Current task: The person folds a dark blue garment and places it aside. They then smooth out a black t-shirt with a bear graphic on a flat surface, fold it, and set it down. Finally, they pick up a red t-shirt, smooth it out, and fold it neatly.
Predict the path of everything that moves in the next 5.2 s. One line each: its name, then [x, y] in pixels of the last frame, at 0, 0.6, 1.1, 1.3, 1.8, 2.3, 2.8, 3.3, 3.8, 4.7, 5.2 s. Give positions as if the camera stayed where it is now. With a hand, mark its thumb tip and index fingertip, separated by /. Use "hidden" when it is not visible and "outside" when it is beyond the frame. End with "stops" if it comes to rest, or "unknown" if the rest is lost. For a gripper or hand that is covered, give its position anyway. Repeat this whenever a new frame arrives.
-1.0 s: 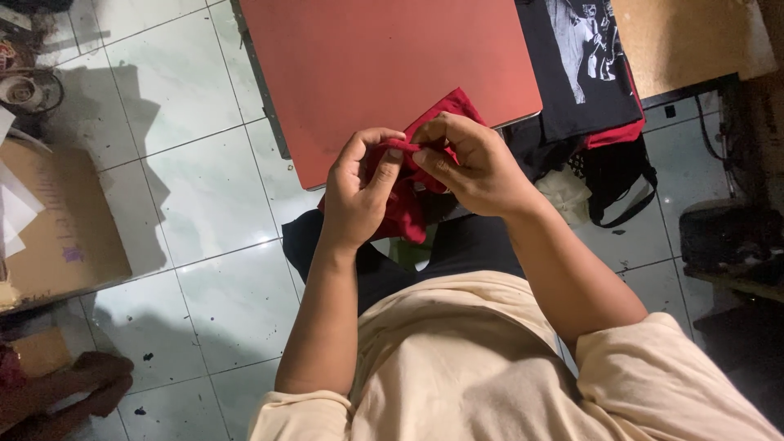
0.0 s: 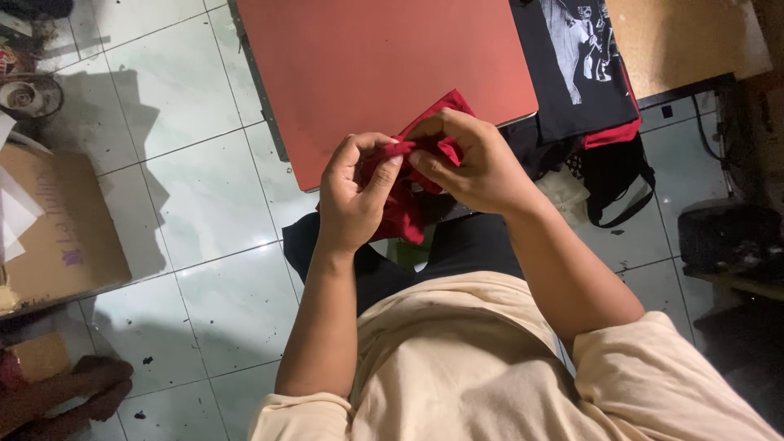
red bear-print t-shirt: [412, 179] [416, 172] [422, 169] [413, 165] [410, 170] [391, 83] [390, 84] [390, 30] outside [387, 63] [386, 75]
left hand: [401, 154]/[397, 147] [403, 153]/[399, 149] [376, 218]/[379, 192] [335, 172]/[339, 181] [286, 122]/[288, 117] [329, 137]/[305, 130] [322, 121]/[319, 127] [235, 83]/[248, 78] outside [316, 139]/[310, 139] [328, 163]/[311, 153]
right hand: [411, 156]/[408, 139] [427, 143]/[421, 137] [486, 117]/[491, 104] [502, 124]/[532, 106] [527, 83]/[539, 82] [474, 101]/[496, 84] [472, 84]/[476, 86] outside outside [507, 98]/[514, 79] [510, 114]/[518, 98]

